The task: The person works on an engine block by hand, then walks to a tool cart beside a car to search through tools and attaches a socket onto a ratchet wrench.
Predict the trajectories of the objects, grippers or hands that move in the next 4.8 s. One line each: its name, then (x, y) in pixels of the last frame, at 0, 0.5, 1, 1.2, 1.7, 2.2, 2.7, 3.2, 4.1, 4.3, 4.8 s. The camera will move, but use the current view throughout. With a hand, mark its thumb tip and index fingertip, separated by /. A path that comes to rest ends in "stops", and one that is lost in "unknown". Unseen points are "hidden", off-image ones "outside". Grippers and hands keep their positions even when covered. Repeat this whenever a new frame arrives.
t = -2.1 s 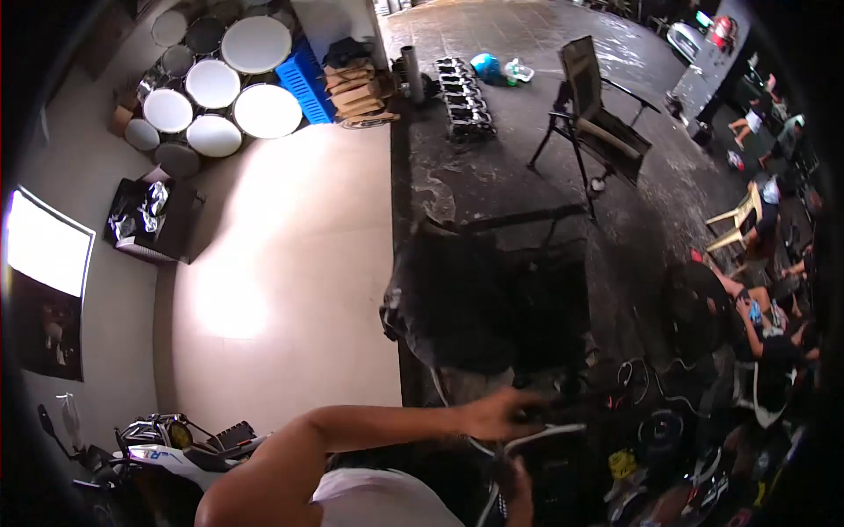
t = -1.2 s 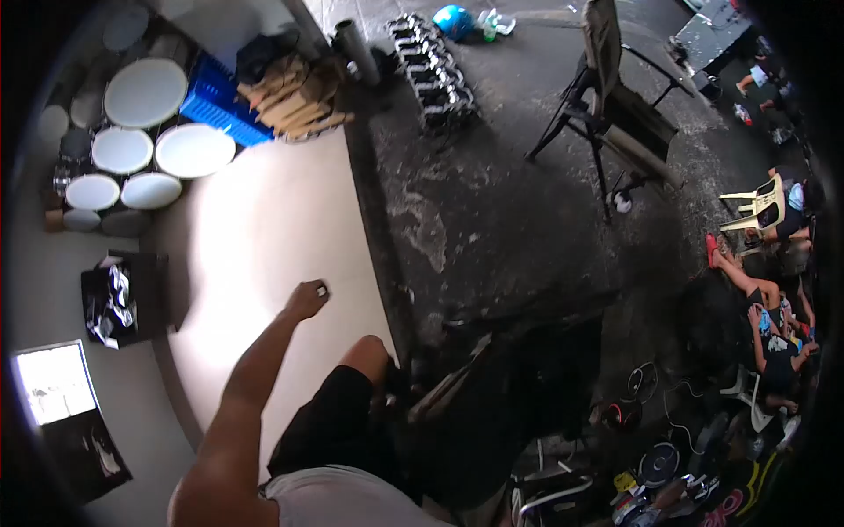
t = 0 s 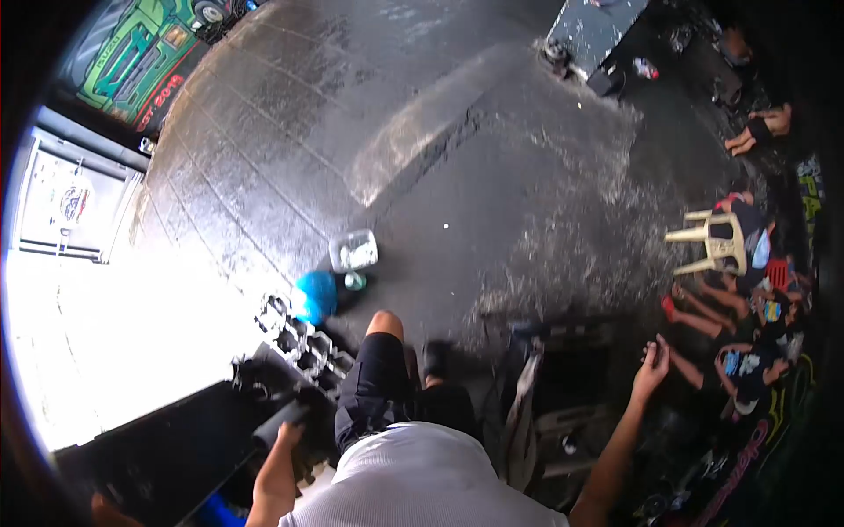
steel combination wrench: hidden (366, 64) outside outside outside outside outside outside (668, 7) (674, 10) (692, 14)
left hand: (304, 424)/(302, 421) (371, 63)/(369, 68) outside outside outside unknown
right hand: (654, 344)/(658, 336) (511, 157)/(511, 163) outside outside outside unknown

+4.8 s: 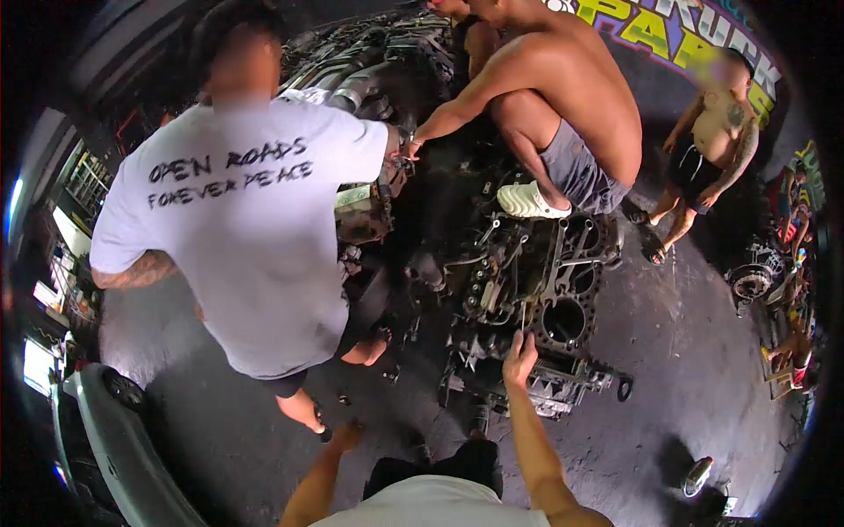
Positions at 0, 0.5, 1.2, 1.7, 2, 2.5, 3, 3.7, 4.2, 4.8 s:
steel combination wrench: (522, 327) (524, 277) (486, 309) (404, 320) (357, 311) (342, 313) (298, 298) (280, 287) (306, 317) (335, 338)
small dark metal wrench: (332, 477) (354, 442) (375, 406) (371, 357) (347, 323) (275, 270) (282, 252) hidden hidden hidden
left hand: (360, 429)/(362, 425) (360, 449)/(359, 444) (385, 406)/(380, 409) (379, 357)/(376, 362) (345, 315)/(350, 321) (278, 270)/(278, 271) (284, 257)/(286, 251) (280, 253)/(280, 250) (278, 259)/(279, 262) (281, 252)/(280, 250)
right hand: (519, 333)/(519, 337) (528, 282)/(522, 289) (494, 307)/(492, 311) (414, 319)/(413, 323) (358, 322)/(356, 324) (343, 317)/(346, 321) (297, 300)/(302, 303) (280, 282)/(283, 283) (305, 316)/(308, 317) (332, 336)/(335, 338)

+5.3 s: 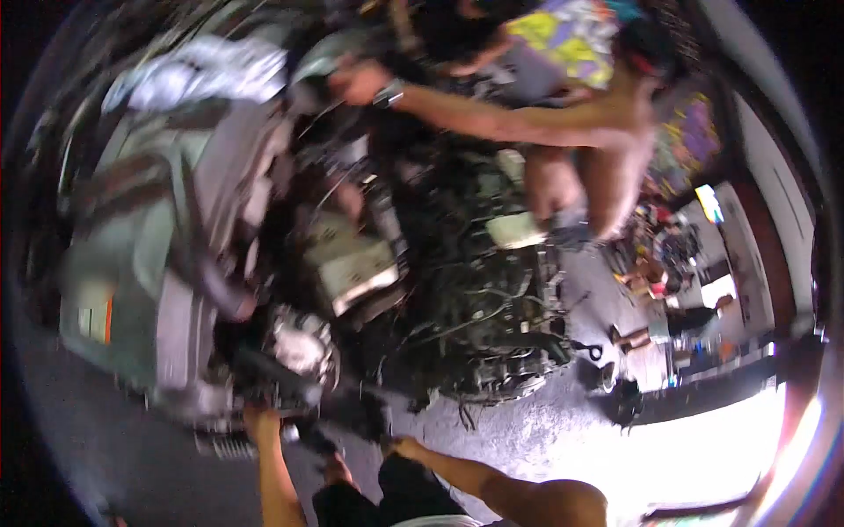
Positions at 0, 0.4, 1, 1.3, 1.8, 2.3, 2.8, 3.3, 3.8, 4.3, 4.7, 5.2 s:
steel combination wrench: hidden hidden hidden hidden hidden hidden (395, 435) (405, 446) (374, 430) (417, 440) (409, 439) (405, 439)
left hand: (267, 395)/(260, 390) (260, 393)/(252, 388) (249, 383)/(245, 387) (259, 385)/(252, 384) (256, 382)/(249, 372) (269, 391)/(256, 389) (255, 391)/(254, 389) (269, 393)/(259, 394) (252, 389)/(250, 387) (253, 387)/(250, 385) (265, 405)/(263, 399) (252, 398)/(249, 395)
right hand: (388, 446)/(391, 446) (379, 432)/(380, 427) (400, 444)/(403, 440) (394, 437)/(396, 434) (387, 426)/(388, 422) (397, 440)/(401, 440) (389, 429)/(389, 426) (396, 441)/(397, 440) (371, 427)/(371, 424) (411, 435)/(411, 434) (403, 435)/(404, 433) (400, 434)/(399, 433)

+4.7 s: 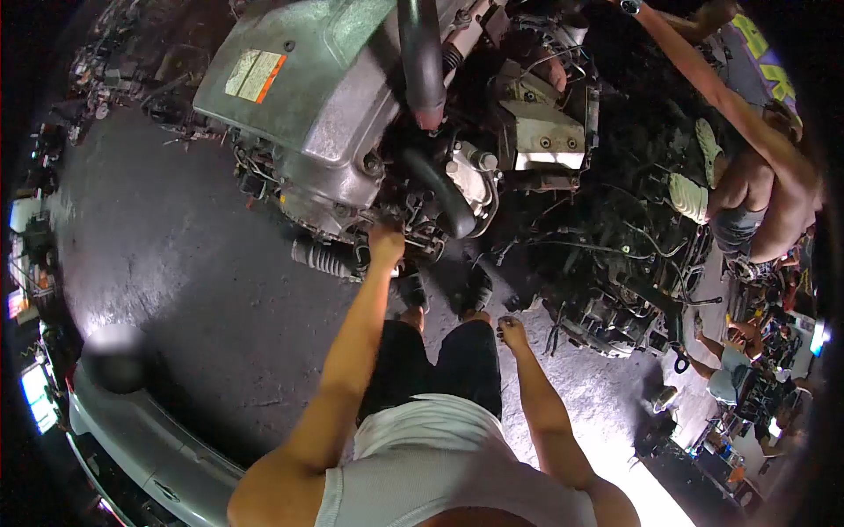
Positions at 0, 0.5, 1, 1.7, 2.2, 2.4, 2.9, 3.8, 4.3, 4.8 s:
steel combination wrench: (501, 328) (500, 325) (498, 331) (500, 335) (490, 325) (484, 319) (500, 333) (504, 325) (494, 320) (506, 336)
left hand: (398, 228)/(398, 221) (389, 216)/(386, 213) (398, 223)/(392, 221) (388, 212)/(382, 209) (398, 224)/(396, 221) (390, 215)/(385, 214) (390, 212)/(380, 216) (383, 211)/(375, 211) (385, 225)/(381, 223) (383, 213)/(372, 217)
right hand: (499, 321)/(499, 320) (499, 318)/(498, 317) (497, 322)/(496, 321) (497, 324)/(497, 324) (487, 317)/(487, 315) (483, 313)/(484, 310) (497, 323)/(497, 323) (500, 316)/(499, 316) (492, 310)/(492, 309) (504, 324)/(504, 323)

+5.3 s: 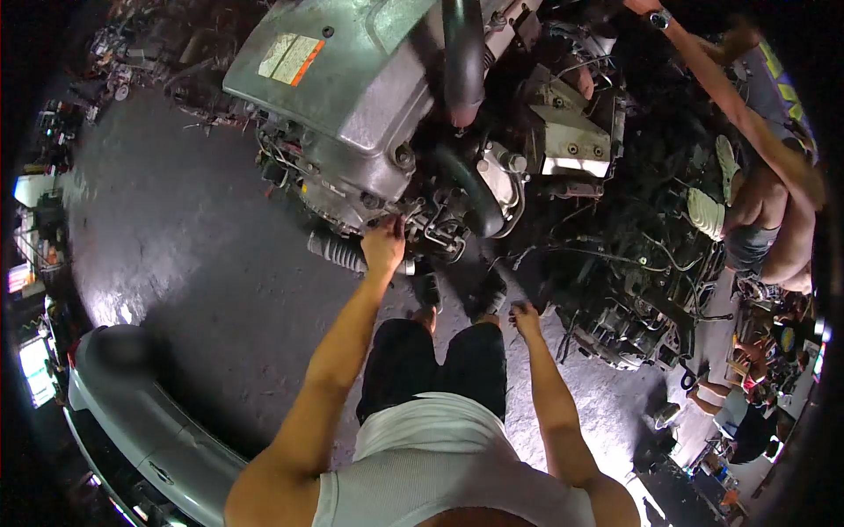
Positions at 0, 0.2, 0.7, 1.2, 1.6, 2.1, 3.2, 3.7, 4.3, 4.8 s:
steel combination wrench: (514, 315) (520, 315) (516, 333) (510, 321) (512, 351) (525, 335) hidden hidden (617, 185) outside
small dark metal wrench: (394, 223) (399, 212) (405, 221) (399, 207) (403, 215) (401, 219) (411, 238) hidden hidden hidden
left hand: (402, 216)/(399, 218) (407, 211)/(398, 210) (412, 218)/(399, 216) (411, 208)/(395, 203) (414, 216)/(400, 213) (412, 213)/(399, 215) (424, 234)/(408, 227) (422, 245)/(411, 237) (423, 238)/(405, 246) (392, 230)/(379, 229)
right hand: (512, 306)/(512, 305) (519, 307)/(519, 305) (513, 329)/(513, 329) (511, 318)/(510, 318) (514, 344)/(512, 345) (525, 326)/(524, 325) (537, 101)/(538, 96) (542, 93)/(541, 95) (613, 186)/(617, 175) (555, 1)/outside

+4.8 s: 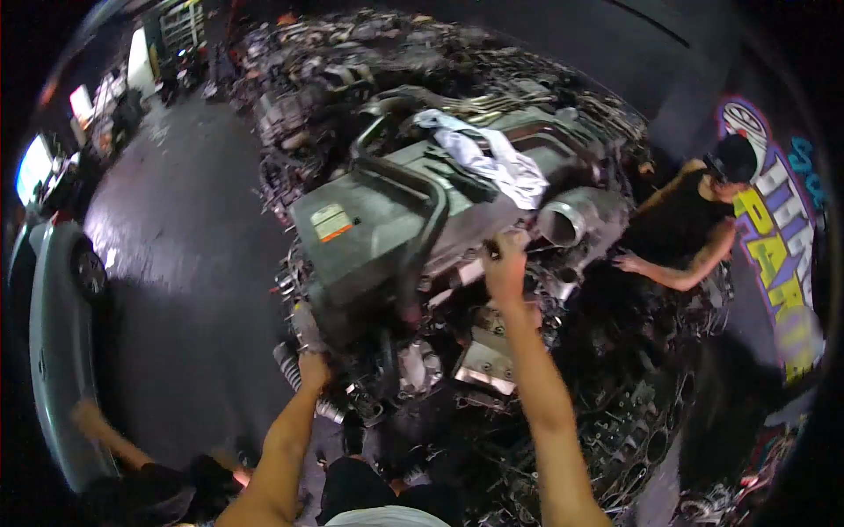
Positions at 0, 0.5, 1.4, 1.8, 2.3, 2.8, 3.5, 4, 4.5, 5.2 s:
steel combination wrench: (493, 248) (479, 305) (455, 385) (450, 416) (451, 416) (445, 426) (429, 446) (422, 445) (421, 456) (424, 462)
small dark metal wrench: hidden (326, 359) (350, 370) (352, 362) (347, 358) (330, 340) (323, 332) (344, 367) (351, 359) (350, 361)
left hand: (333, 365)/(326, 360) (329, 357)/(322, 358) (346, 367)/(344, 372) (354, 368)/(345, 371) (350, 360)/(345, 356) (359, 356)/(354, 347) (355, 359)/(341, 339) (360, 374)/(346, 379) (351, 364)/(346, 356) (352, 362)/(344, 362)
right hand: (485, 251)/(492, 239) (452, 202)/(450, 184) (450, 381)/(461, 369) (448, 412)/(455, 400) (448, 411)/(456, 400) (441, 424)/(447, 415) (425, 444)/(430, 437) (416, 444)/(422, 437) (416, 453)/(422, 449) (416, 462)/(426, 459)

